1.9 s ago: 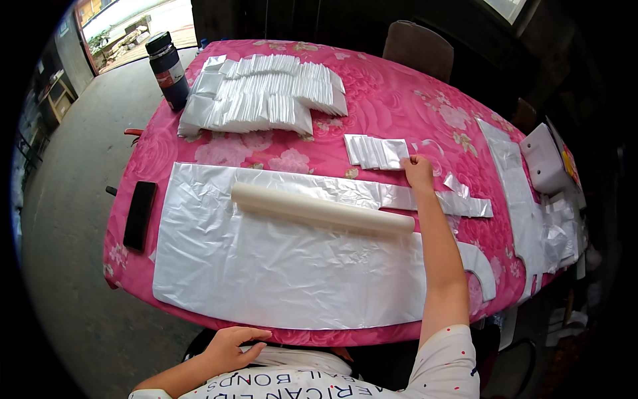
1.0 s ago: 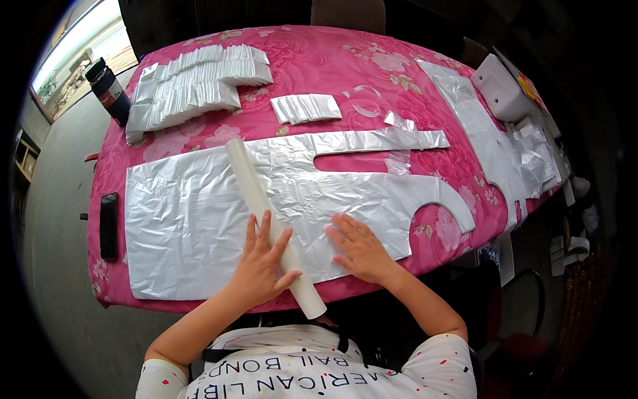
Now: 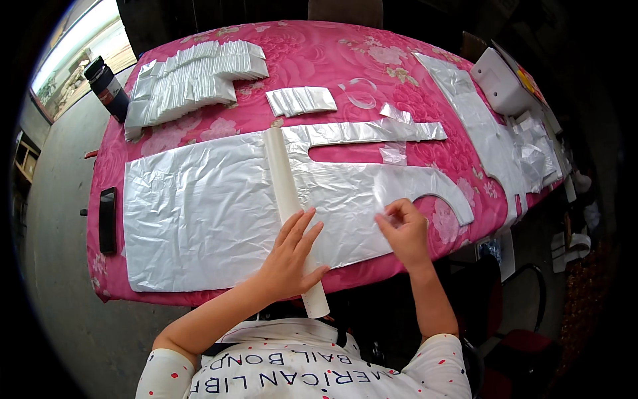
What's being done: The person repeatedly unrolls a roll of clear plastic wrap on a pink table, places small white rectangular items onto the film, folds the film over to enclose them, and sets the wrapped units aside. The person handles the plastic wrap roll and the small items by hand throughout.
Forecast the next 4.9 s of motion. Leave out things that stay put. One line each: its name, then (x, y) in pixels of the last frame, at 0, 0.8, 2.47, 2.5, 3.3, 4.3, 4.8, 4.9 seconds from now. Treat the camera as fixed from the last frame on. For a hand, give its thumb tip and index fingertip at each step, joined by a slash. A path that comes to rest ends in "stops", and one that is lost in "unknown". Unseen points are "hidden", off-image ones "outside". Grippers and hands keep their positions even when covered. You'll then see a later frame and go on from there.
white plastic tube roller: (292, 219) (304, 217) (311, 227) (311, 227) (311, 227) (267, 226) (179, 238) (170, 242)
translucent white plastic bag: (274, 209) (235, 217) (264, 206) (263, 206) (230, 210) (237, 216) (195, 221) (188, 220)
left hand: (326, 268)/(320, 223) (163, 240)/(166, 238) unknown
right hand: (377, 217)/(386, 214) (316, 303)/(328, 298) (401, 111)/(396, 105) (419, 109)/(414, 102) (147, 264)/(143, 233) (249, 278)/(233, 245) (192, 267)/(173, 247) (171, 271)/(154, 250)

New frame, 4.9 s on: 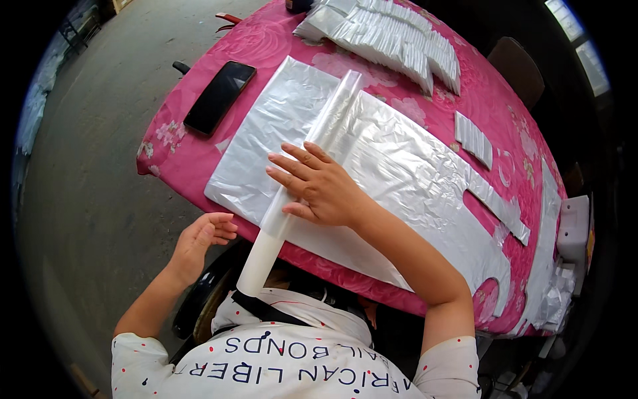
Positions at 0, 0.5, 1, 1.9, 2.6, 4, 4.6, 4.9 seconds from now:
white plastic tube roller: (301, 176) (256, 156) (327, 174) (349, 197) (296, 249) (386, 226) (387, 232) (472, 206)
translucent white plastic bag: (304, 155) (263, 137) (343, 153) (372, 180) (331, 228) (399, 211) (395, 206) (394, 212)
left hand: (210, 223)/(229, 216) (236, 257)/(229, 227) (282, 293)/(293, 267) (313, 262)/(306, 244) (278, 286)/(278, 286) (345, 295)/(373, 260) (343, 287)/(370, 267) (338, 299)/(375, 283)
right hand: (282, 207)/(273, 170) (245, 133)/(275, 96) (346, 133)/(333, 123) (338, 201)/(341, 181) (392, 184)/(388, 188) (439, 176)/(437, 177) (393, 254)/(405, 228) (472, 235)/(485, 223)

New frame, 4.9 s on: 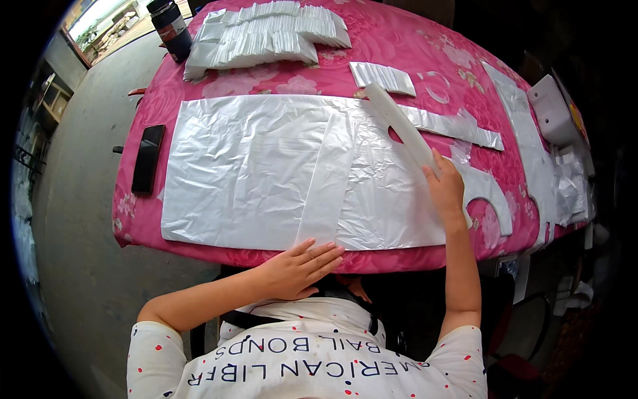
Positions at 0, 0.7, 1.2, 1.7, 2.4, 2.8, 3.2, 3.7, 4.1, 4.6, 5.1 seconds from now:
white plastic tube roller: (411, 140) (325, 173) (333, 125) stops
translucent white plastic bag: (327, 185) (329, 201) (327, 207) (327, 221) (332, 190) (329, 185) (334, 191) (325, 196) (323, 187) (328, 187) (328, 189)
left hand: (315, 287)/(339, 259) (318, 279)/(342, 263) (308, 276)/(329, 261) (310, 251)/(322, 220) (331, 242)/(326, 197) (324, 224)/(327, 189) (314, 217)/(326, 196) (316, 229)/(318, 199) (311, 201)/(290, 165) (338, 219)/(326, 168) (342, 227)/(322, 169)
right hand: (425, 167)/(434, 149) (348, 182)/(337, 160) (349, 196)/(328, 178) (345, 234)/(334, 221) (339, 195)/(347, 209) (341, 209)/(339, 180) (349, 197)/(338, 181) (340, 213)/(339, 212) (333, 190)/(339, 204) (334, 188)/(341, 204) (345, 211)/(353, 204)

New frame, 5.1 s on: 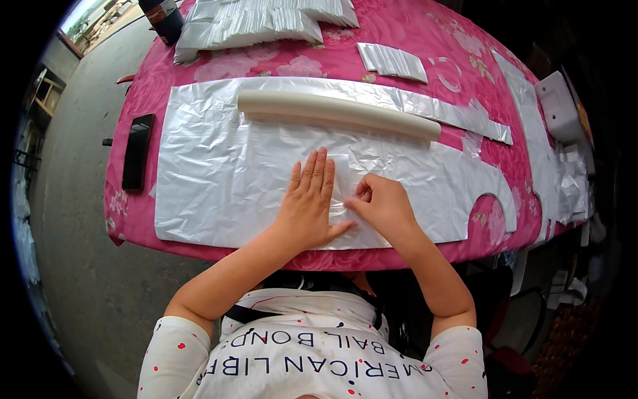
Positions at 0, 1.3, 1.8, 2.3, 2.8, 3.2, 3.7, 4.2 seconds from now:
white plastic tube roller: (340, 111) (340, 111) (340, 111) (345, 133) (370, 180) (382, 180) stops
translucent white plastic bag: (336, 182) (284, 245) (422, 72) stops
translucent white plastic bag: hidden (324, 171) (324, 171) (324, 171) (324, 171) (335, 165) (340, 165) (331, 171)
left hand: (349, 221)/(330, 159) (280, 274)/(282, 254) (274, 271)/(275, 240) (296, 260)/(301, 228) (366, 246)/(376, 194) (383, 242)/(394, 193) (382, 245)/(396, 196) (347, 203)/(349, 201)
right hand: (353, 204)/(361, 197) (301, 235)/(295, 230) (421, 78)/(434, 69) (389, 182)/(395, 156) (452, 191)/(458, 169) (498, 194)/(500, 189) (496, 193)/(501, 190) (352, 267)/(352, 236)

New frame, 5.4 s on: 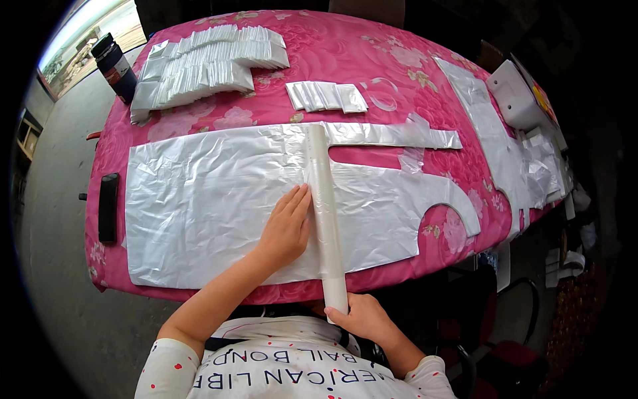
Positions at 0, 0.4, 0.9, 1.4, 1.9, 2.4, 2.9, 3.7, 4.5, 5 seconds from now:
white plastic tube roller: (327, 221) (322, 222) (323, 222) (323, 222) (323, 222) (318, 221) (200, 230) (151, 241) (222, 264) (221, 284)
translucent white plastic bag: (254, 207) (263, 204) (263, 203) (242, 198) (239, 201) (255, 209) (219, 213) (169, 210) (238, 238) (236, 253)
right hand: (326, 311)/(335, 306) (322, 199)/(330, 221) (412, 119)/(404, 107) (165, 175)/(162, 162) (215, 251)/(201, 221) (336, 257)/(329, 221) (205, 313)/(177, 284) (138, 220)/(149, 178) (248, 171)/(259, 157) (254, 187)/(257, 189)

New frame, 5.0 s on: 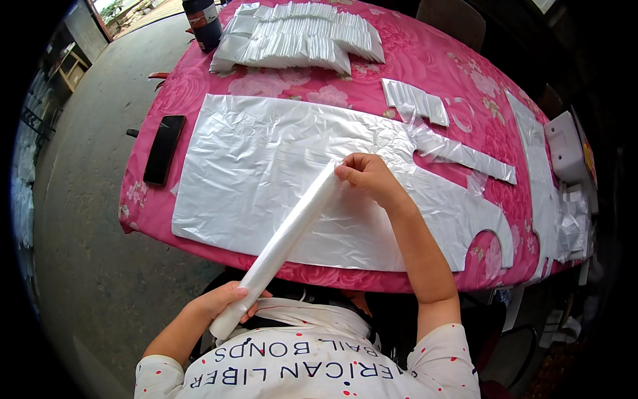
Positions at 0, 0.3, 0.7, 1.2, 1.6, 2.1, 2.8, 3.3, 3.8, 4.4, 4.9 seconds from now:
white plastic tube roller: (272, 254) (270, 265) (253, 282) (333, 230) (341, 220) (345, 222) (343, 235) (355, 136) stops
translucent white plastic bag: (289, 227) (315, 214) (379, 183) (326, 189) (329, 183) (331, 182) (332, 197) (331, 203) (327, 225) (336, 204) (334, 193)
left hand: (245, 290)/(268, 298) (240, 306)/(255, 305) (214, 323)/(223, 311) (307, 247)/(318, 226) (299, 284)/(315, 238) (320, 286)/(334, 252) (314, 281)/(337, 264) (315, 285)/(340, 271) (301, 283)/(327, 271) (320, 223)/(317, 190) (334, 248)/(332, 202)
right hand: (339, 167)/(339, 170) (376, 147)/(376, 151) (436, 139)/(434, 143) (370, 135)/(370, 138) (369, 131)/(368, 131) (348, 235)/(341, 203) (347, 246)/(338, 217) (353, 146)/(348, 119) (346, 247)/(325, 222) (345, 218)/(342, 215) (340, 214)/(347, 210)

